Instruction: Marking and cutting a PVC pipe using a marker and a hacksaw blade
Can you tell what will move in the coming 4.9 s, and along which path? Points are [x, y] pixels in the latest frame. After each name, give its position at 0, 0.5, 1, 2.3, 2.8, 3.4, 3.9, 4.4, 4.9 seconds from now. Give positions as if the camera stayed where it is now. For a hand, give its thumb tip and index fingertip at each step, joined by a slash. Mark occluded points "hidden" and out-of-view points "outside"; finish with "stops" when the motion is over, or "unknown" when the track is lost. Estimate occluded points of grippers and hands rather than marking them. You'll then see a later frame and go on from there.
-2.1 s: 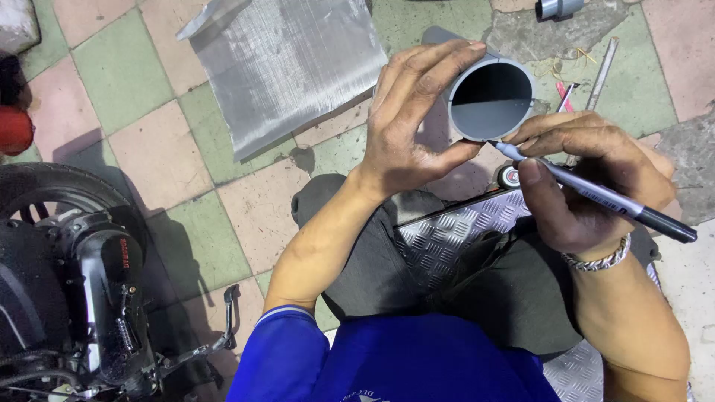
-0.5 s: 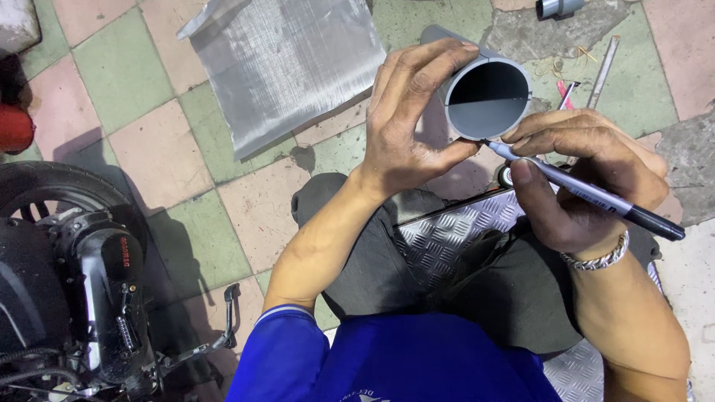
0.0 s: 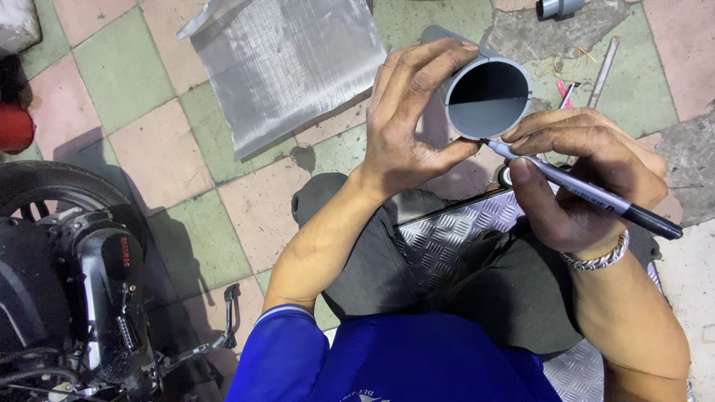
gray PVC pipe: [471, 78] [471, 78] [472, 75] [484, 79] [491, 69] [490, 56] [509, 52] [508, 84] [452, 73]
silver and black marker: [584, 189] [587, 187] [634, 154] [557, 133] [567, 139] [571, 147] [604, 154] [579, 105] [557, 154]
left hand: [484, 134]/[466, 56] [484, 127]/[466, 54] [489, 129]/[466, 58] [504, 140]/[488, 65] [505, 135]/[501, 68] [514, 145]/[506, 69] [525, 140]/[523, 73] [543, 179]/[570, 145] [433, 23]/outside
right hand: [516, 152]/[527, 146] [515, 155]/[533, 141] [609, 126]/[619, 122] [502, 142]/[541, 80] [518, 140]/[542, 82] [527, 138]/[556, 87] [539, 130]/[563, 99] [544, 74]/[535, 82] [496, 181]/[535, 155]

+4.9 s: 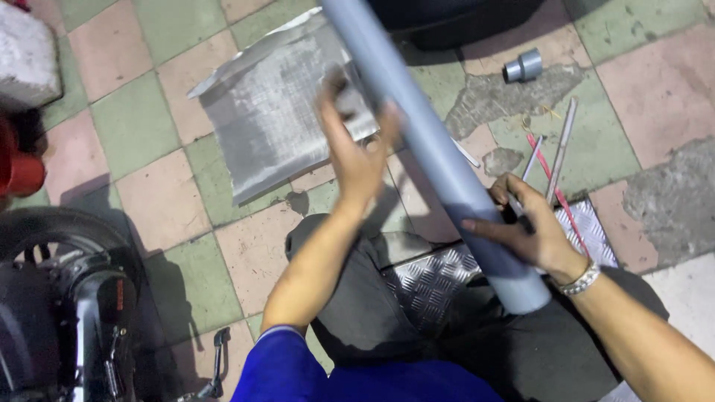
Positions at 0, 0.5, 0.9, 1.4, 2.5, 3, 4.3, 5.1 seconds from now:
gray PVC pipe: [422, 136] [487, 4] [440, 108] [410, 98] [411, 99] [406, 100] [405, 116] [414, 93]
silver and black marker: [516, 205] [567, 153] [511, 160] [466, 154] [500, 188] [496, 188] [488, 218] [517, 168]
left hand: [394, 106]/[334, 72] [476, 88]/[458, 10] [419, 121]/[451, 71] [427, 142]/[425, 100] [449, 152]/[430, 106] [444, 153]/[427, 108] [429, 175]/[421, 140] [425, 130]/[423, 85]
right hand: [465, 228]/[499, 206] [523, 127]/[544, 124] [441, 172]/[487, 101] [418, 165]/[449, 111] [465, 162]/[482, 149] [460, 162]/[476, 152] [455, 197]/[464, 187] [505, 150]/[502, 139]

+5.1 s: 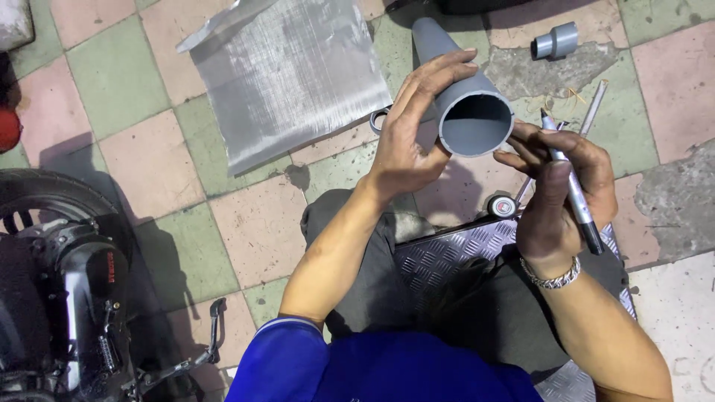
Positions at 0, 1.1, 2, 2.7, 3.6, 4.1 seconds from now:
gray PVC pipe: [456, 80] [446, 84] [442, 83] [456, 89] [483, 116] [547, 158]
silver and black marker: [571, 182] [507, 220] [542, 214] [544, 188] hidden hidden
left hand: [463, 124]/[469, 72] [467, 115]/[444, 72] [484, 130]/[438, 77] [487, 146]/[483, 94] [490, 141]/[494, 84] [553, 185]/[602, 133]
right hand: [562, 162]/[554, 144] [467, 185]/[477, 175] [502, 180]/[522, 173] [510, 157]/[534, 146] [688, 180]/[655, 152] [463, 203]/[462, 197]

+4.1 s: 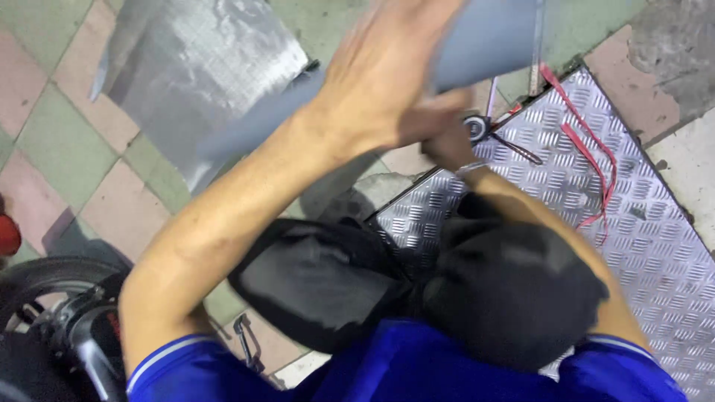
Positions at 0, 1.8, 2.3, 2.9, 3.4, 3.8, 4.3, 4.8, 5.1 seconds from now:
gray PVC pipe: [430, 61] [327, 172] [328, 166] [331, 167] [335, 168] [335, 170] [366, 164] [328, 187] [330, 188]
hacksaw blade: [537, 50] hidden [394, 76] [395, 67] [401, 56] [408, 51] [414, 87] [394, 90] [392, 89]
left hand: [455, 93]/outside [386, 157]/[371, 128] [386, 155]/[370, 127] [387, 156]/[371, 130] [388, 147]/[367, 128] [383, 150]/[362, 127] [368, 182]/[359, 149] [385, 172]/[370, 142] [385, 172]/[367, 144]

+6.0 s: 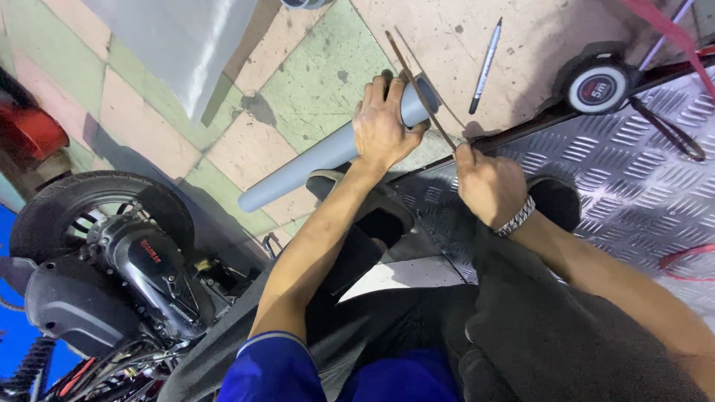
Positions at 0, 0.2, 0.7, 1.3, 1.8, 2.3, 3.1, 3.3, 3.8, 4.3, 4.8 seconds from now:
hacksaw blade: [420, 89] [426, 102] [405, 70] [404, 59] [415, 69] [417, 90] [404, 75] [413, 84] [407, 63] [411, 70] [403, 65]
left hand: [424, 128]/[404, 81] [423, 129]/[404, 82] [421, 128]/[403, 80] [421, 125]/[403, 74] [423, 133]/[407, 86] [422, 127]/[403, 78] [418, 123]/[398, 74] [418, 122]/[395, 75] [415, 124]/[399, 82] [419, 124]/[403, 84] [412, 118]/[394, 76]
right hand: [466, 157]/[467, 164] [471, 165]/[473, 170] [451, 137]/[455, 127] [452, 143]/[448, 130] [453, 149]/[450, 147] [456, 152]/[455, 149] [459, 144]/[456, 140] [457, 154]/[456, 142] [451, 141]/[449, 129] [447, 142]/[448, 139] [445, 140]/[444, 140]

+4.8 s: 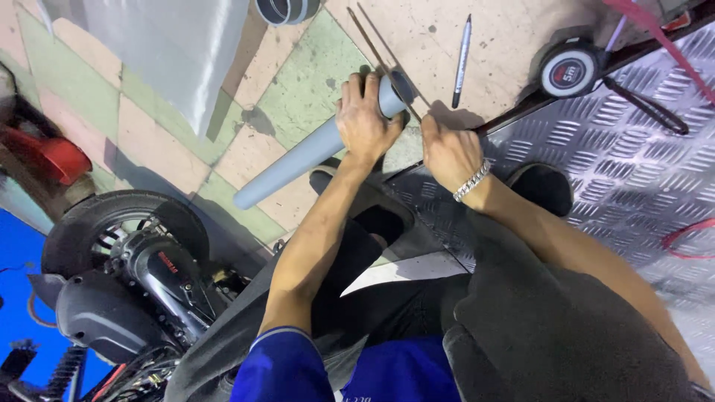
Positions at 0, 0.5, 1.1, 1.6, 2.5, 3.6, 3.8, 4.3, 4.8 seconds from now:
gray PVC pipe: [323, 143] [322, 142] [321, 144] [320, 145] [317, 142] [309, 147] [309, 149] [305, 149] [311, 146]
hacksaw blade: [384, 65] [394, 80] [387, 56] [375, 56] [377, 68] [439, 42] [416, 49] [401, 50] [411, 38]
left hand: [398, 114]/[376, 76] [399, 113]/[377, 77] [400, 116]/[377, 80] [397, 114]/[374, 78] [391, 108]/[364, 71] [387, 110]/[352, 73] [383, 119]/[357, 81] stops
right hand: [431, 132]/[431, 133] [435, 139]/[434, 129] [427, 129]/[426, 121] [422, 122]/[423, 115] [432, 132]/[429, 122] [432, 104]/[427, 111] [408, 85]/[404, 86] [382, 86]/[389, 90] [393, 69]/[399, 68]

